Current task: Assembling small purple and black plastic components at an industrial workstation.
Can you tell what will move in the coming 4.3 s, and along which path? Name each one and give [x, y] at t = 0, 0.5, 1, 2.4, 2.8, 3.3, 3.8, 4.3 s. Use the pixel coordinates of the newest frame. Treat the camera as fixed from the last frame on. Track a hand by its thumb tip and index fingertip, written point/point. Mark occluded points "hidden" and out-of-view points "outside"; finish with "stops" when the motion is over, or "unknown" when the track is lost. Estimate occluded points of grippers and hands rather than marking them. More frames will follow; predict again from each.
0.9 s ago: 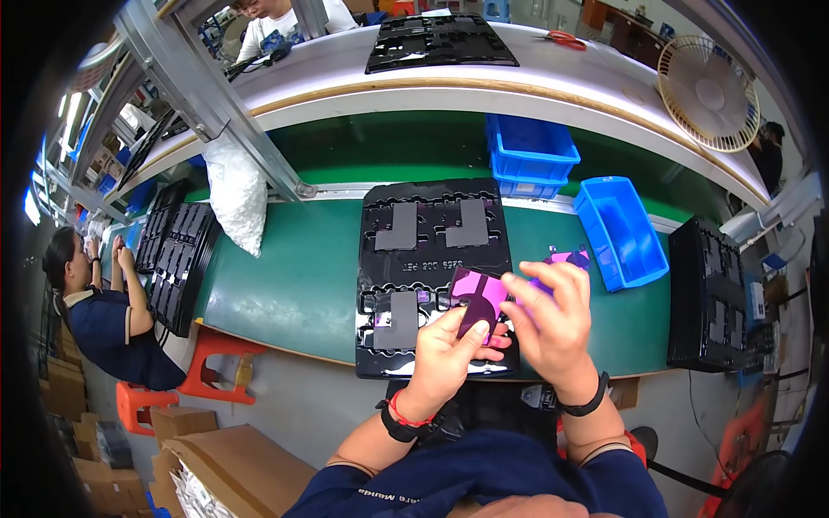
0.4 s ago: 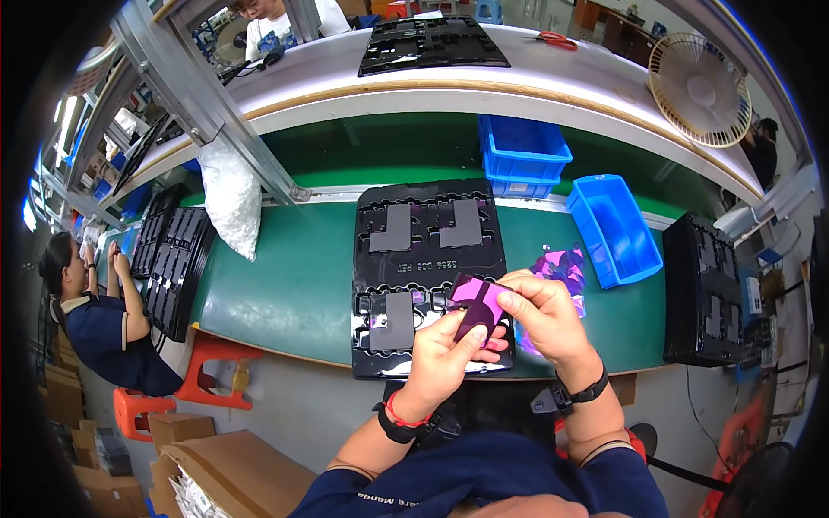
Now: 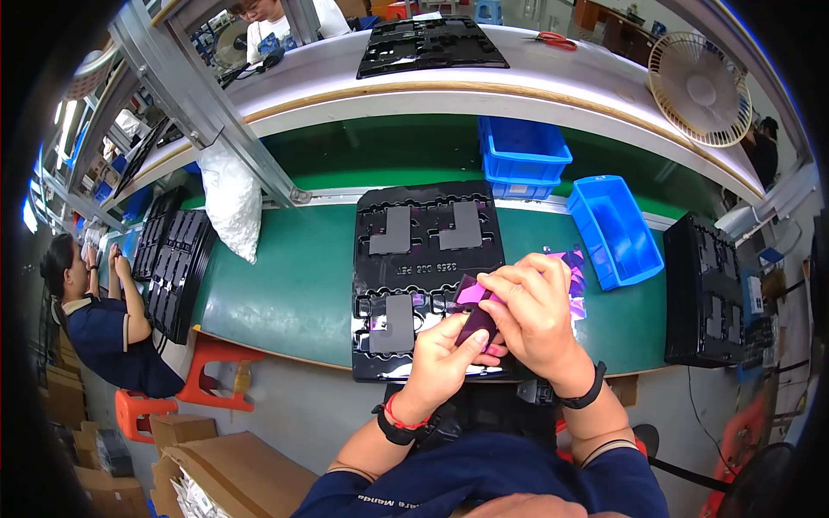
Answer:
purple and black plastic component: [475, 308] [494, 316] [492, 321] [490, 319] [496, 319] [490, 316] [470, 311] [468, 317]
left hand: [484, 334]/[493, 319] [493, 343]/[502, 326] [493, 344]/[504, 331] [494, 345]/[504, 328] [493, 344]/[503, 330] [489, 340]/[498, 324] [382, 350]/[371, 319] [369, 346]/[353, 321]
right hand: [491, 305]/[491, 280] [502, 321]/[507, 303] [499, 298]/[500, 287] [503, 304]/[505, 298] [523, 287]/[521, 267] [518, 308]/[514, 308] [500, 334]/[491, 318] [519, 322]/[527, 305]

